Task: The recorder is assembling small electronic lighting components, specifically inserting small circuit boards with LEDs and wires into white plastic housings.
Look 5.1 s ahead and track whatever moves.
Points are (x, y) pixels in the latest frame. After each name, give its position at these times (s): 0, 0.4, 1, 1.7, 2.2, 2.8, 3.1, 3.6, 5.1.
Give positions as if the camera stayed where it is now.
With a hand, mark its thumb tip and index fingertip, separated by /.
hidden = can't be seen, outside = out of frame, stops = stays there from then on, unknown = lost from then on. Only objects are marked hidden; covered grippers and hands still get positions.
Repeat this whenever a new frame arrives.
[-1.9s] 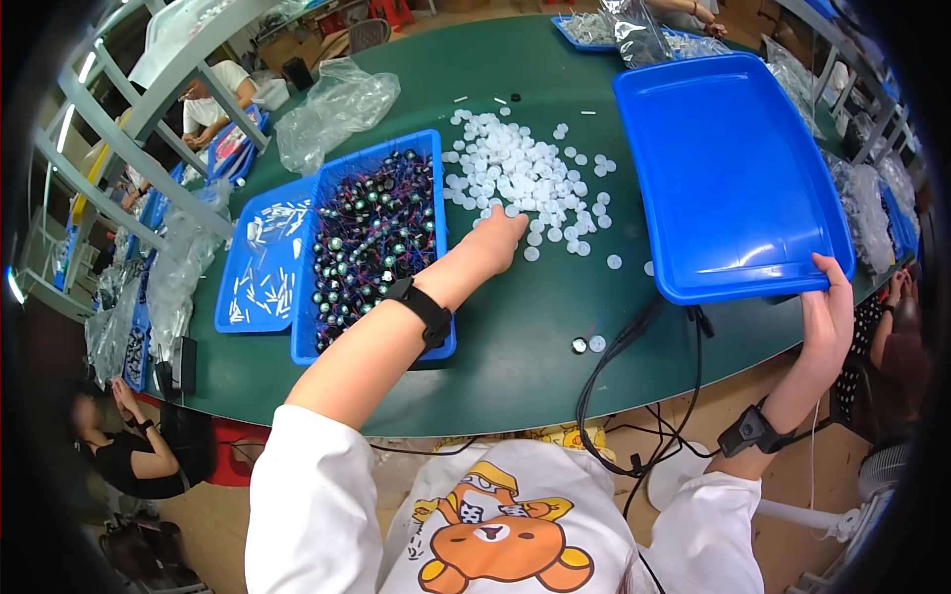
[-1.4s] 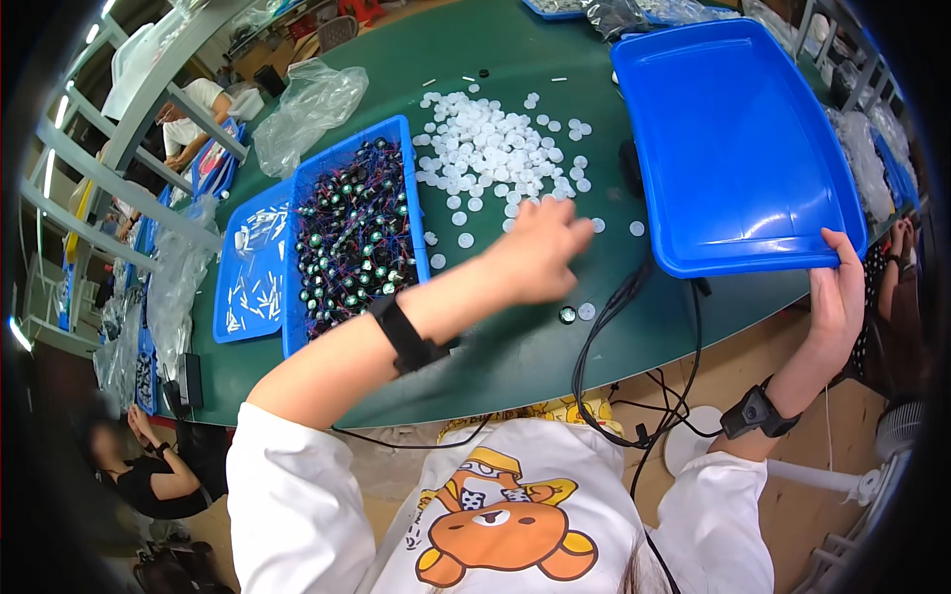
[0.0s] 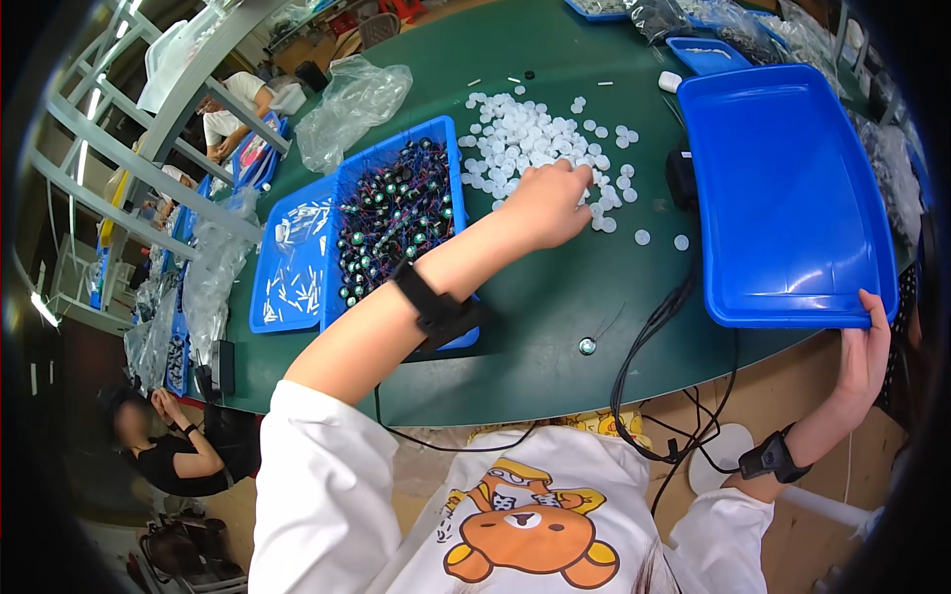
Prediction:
empty blue plastic tray: (785, 199) (732, 195) (350, 274) (260, 356) (285, 344) (288, 349) (296, 361) (308, 436) (274, 379)
blue bin of wired LED boards: (397, 230) (397, 230) (397, 230) (397, 230) (397, 230) (397, 230) (397, 230) (382, 251) (394, 116)
pile of white plastic discs: (538, 148) (532, 158) (532, 158) (532, 158) (541, 177) stops
left hand: (577, 211)/(582, 187) (520, 353)/(530, 286) (282, 405)/(289, 364) (250, 428)/(258, 401) (262, 418)/(273, 388) (265, 427)/(275, 397) (273, 439)/(281, 407) (309, 508)/(303, 484) (346, 148)/(376, 138)
right hand: (868, 292)/(860, 276) (844, 305)/(839, 291) (465, 335)/(440, 278) (469, 116)/(470, 107) (475, 159)/(488, 162) (502, 126)/(513, 128) (459, 117)/(473, 118) (458, 133)/(461, 139) (605, 29)/(604, 41)

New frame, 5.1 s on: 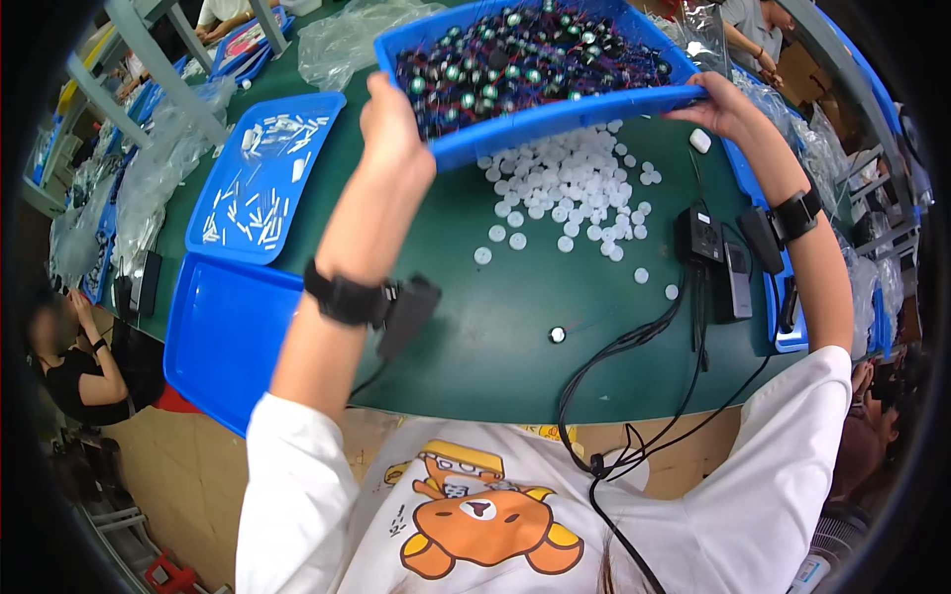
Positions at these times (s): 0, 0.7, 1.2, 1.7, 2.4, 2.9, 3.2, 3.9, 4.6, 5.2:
blue bin of wired LED boards: (535, 74) (553, 40) (543, 50) (550, 61) (544, 51) (544, 58) (545, 60) (538, 58) (550, 54) (550, 54)
left hand: (385, 69)/(418, 72) (445, 17)/(461, 28) (437, 34)/(452, 45) (432, 45)/(451, 52) (422, 27)/(447, 36) (422, 39)/(446, 47) (464, 87)/(448, 91) (489, 119)/(488, 121) (537, 165)/(534, 136) (540, 227)/(520, 175)
right hand: (689, 79)/(681, 87) (648, 94)/(642, 96) (635, 96)/(630, 106) (641, 113)/(631, 121) (643, 103)/(633, 114) (632, 101)/(623, 111) (636, 100)/(627, 107) (631, 95)/(623, 105) (602, 169)/(593, 152) (622, 169)/(625, 162)

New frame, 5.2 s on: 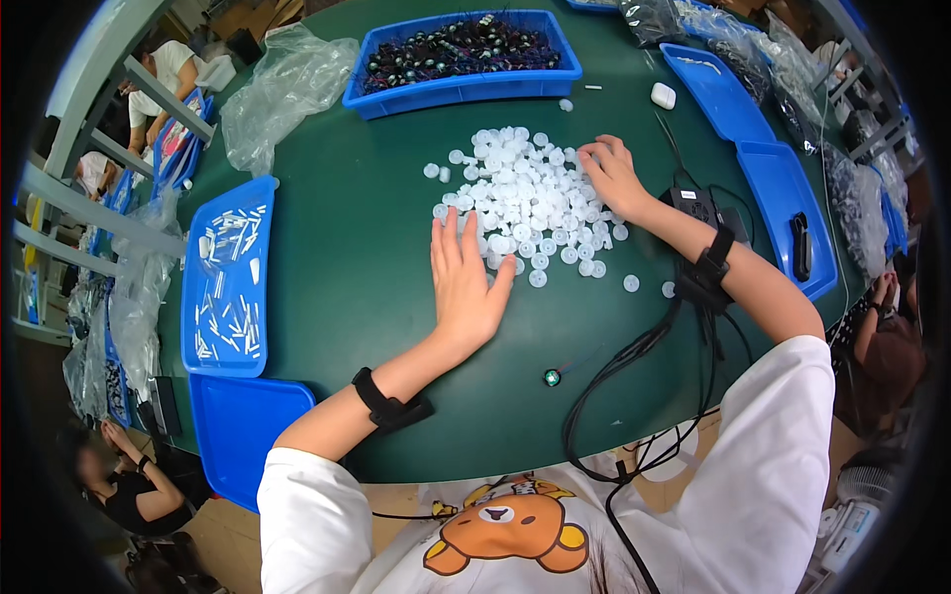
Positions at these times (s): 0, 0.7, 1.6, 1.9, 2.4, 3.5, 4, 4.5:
blue bin of wired LED boards: (462, 61) (462, 61) (461, 52) (401, 50) (350, 113) (351, 115) (363, 116) (363, 121)
left hand: (506, 263)/(469, 214) (466, 182)/(451, 162) (396, 87)/(410, 99) (321, 101)/(340, 102) (276, 174)/(296, 176) (282, 193)/(314, 188) (293, 187)/(327, 183) (293, 190)/(327, 187)
right hand: (583, 161)/(585, 149) (636, 281)/(658, 268) (562, 68)/(562, 74) (529, 35)/(521, 55) (509, 119)/(524, 124) (532, 120)/(542, 115) (513, 185)/(526, 185) (543, 72)/(557, 74)

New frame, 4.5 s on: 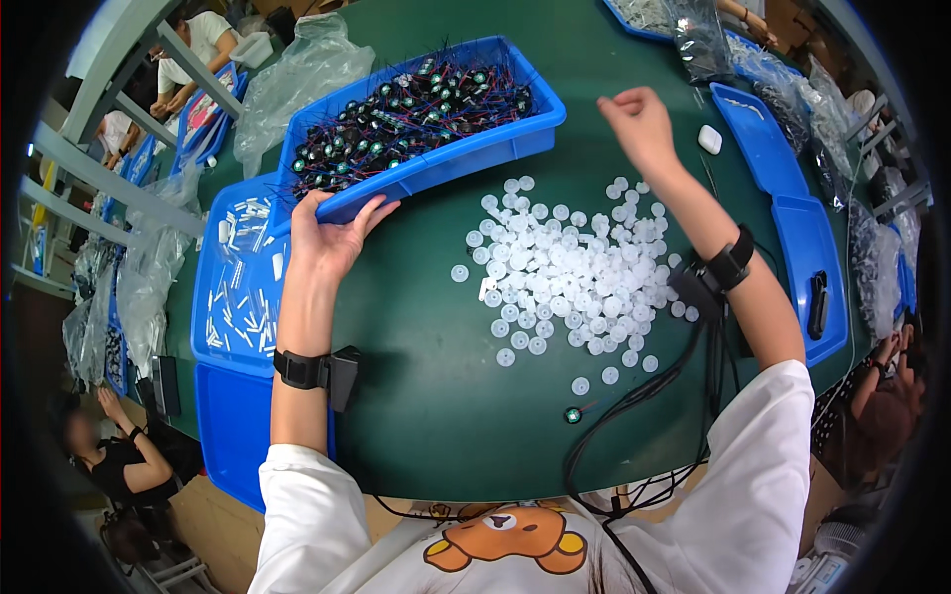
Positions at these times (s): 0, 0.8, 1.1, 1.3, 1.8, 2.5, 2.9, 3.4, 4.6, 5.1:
empty blue plastic tray: (253, 431) (253, 431) (253, 431) (253, 431) (253, 431) (253, 431) (253, 431) (253, 431) (253, 431) (276, 456)
blue bin of wired LED boards: (416, 128) (394, 106) (372, 115) (360, 131) (327, 149) (390, 188) (441, 170) (395, 196) (401, 232) (401, 232)
pile of white plastic discs: (576, 272) (585, 258) (593, 263) (593, 268) (593, 273) (593, 285) stops
left hand: (332, 189)/(368, 189) (293, 181)/(340, 178) (267, 202)/(318, 192) (254, 227)/(303, 214) (219, 266)/(265, 251) (292, 258)/(330, 252) (384, 258)/(438, 249) (382, 263)/(424, 241) (353, 412)/(412, 415) (346, 492)/(328, 473)
right hand: (604, 103)/(616, 106) (431, 297)/(423, 252) (518, 261)/(516, 240) (551, 245)/(554, 227) (536, 221)/(535, 201) (529, 140)/(503, 151) (584, 88)/(564, 103) (518, 98)/(491, 115) (645, 466)/(657, 447) (580, 469)/(586, 455)

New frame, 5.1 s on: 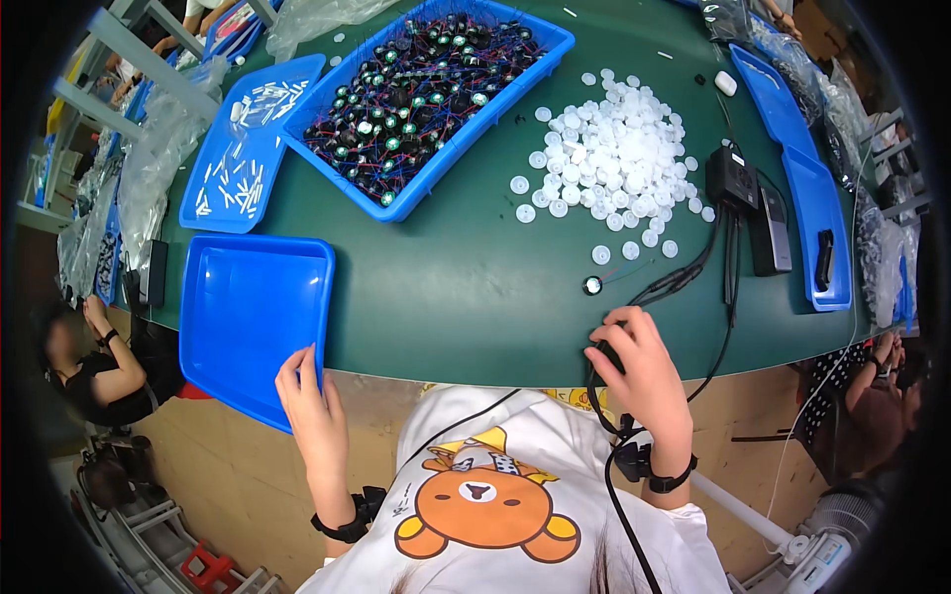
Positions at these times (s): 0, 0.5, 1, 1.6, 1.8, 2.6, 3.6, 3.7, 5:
empty blue plastic tray: (256, 327) (369, 354) (437, 334) (466, 331) (470, 328) (470, 326) (540, 314) (547, 298) (510, 348)
single round LED board with wires: (591, 285) (591, 285) (591, 285) hidden hidden hidden hidden hidden (560, 238)
left hand: (327, 378)/(310, 352) (479, 433)/(469, 386) (581, 415)/(564, 348) (333, 362)/(319, 338) (335, 310)/(315, 268) (382, 190)/(378, 159) (409, 297)/(405, 292) (417, 285)/(412, 279) (375, 336)/(373, 332)
right hand: (596, 356)/(604, 339) (639, 366)/(650, 359) (597, 319)/(593, 277) (610, 296)/(606, 303) (612, 315)/(610, 323) (604, 314)/(608, 317) (670, 316)/(674, 335) (677, 291)/(679, 311) (553, 220)/(542, 234)

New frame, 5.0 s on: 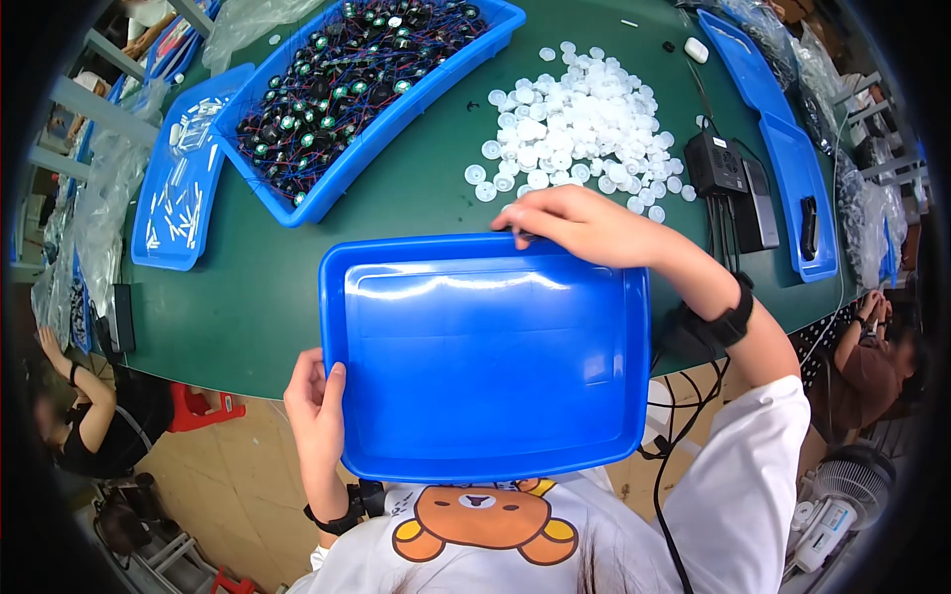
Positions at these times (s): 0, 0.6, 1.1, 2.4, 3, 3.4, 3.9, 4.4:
empty blue plastic tray: (484, 356) (489, 347) (450, 378) (501, 301) stops
single round LED board with wires: (526, 235) (560, 190) hidden hidden hidden hidden hidden hidden
left hand: (339, 363)/(337, 359) (341, 349)/(341, 342) (301, 394)/(302, 377) (358, 324)/(338, 304) unknown
right hand: (517, 219)/(506, 232) (547, 157)/(548, 207) (616, 168)/(602, 173) (528, 144)/(537, 121) (520, 126)/(538, 103) (534, 130)/(540, 118) (539, 127)/(549, 124) (524, 132)/(536, 123)

